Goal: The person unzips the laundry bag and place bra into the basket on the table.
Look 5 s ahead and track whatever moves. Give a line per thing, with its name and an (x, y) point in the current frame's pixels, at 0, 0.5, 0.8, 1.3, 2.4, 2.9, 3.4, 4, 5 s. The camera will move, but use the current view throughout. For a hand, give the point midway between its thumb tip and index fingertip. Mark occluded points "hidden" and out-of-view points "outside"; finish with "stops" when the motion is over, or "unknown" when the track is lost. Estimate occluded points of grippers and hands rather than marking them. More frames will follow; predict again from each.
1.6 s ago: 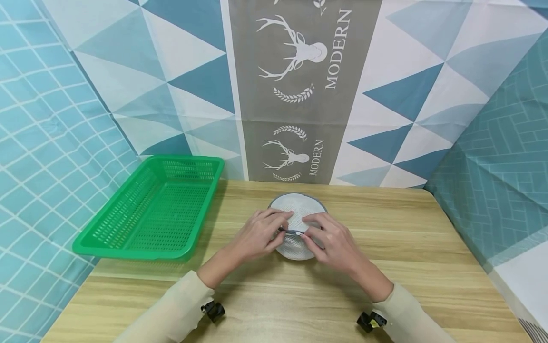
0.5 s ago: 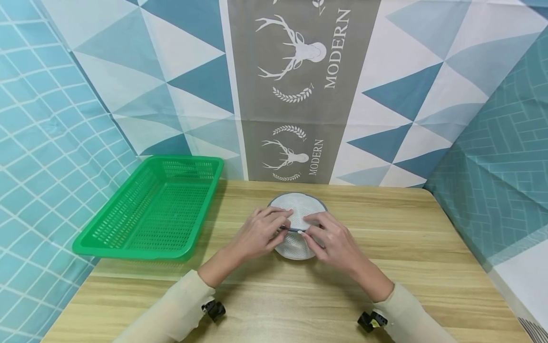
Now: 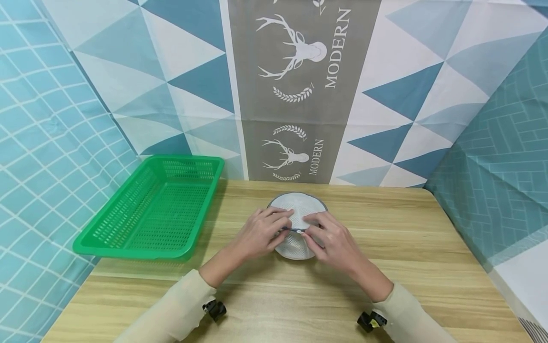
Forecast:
left hand: (284, 233) (283, 232) (284, 234) (277, 221) (270, 222) (266, 219) (269, 216) (269, 227) (271, 219)

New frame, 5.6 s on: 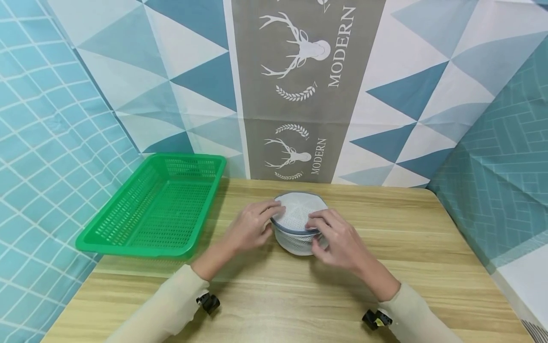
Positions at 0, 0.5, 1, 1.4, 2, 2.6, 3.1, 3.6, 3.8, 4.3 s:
left hand: (273, 218) (272, 216) (272, 227) (269, 215) (270, 220) (271, 222) (270, 223) (273, 231) (270, 223) (271, 229)

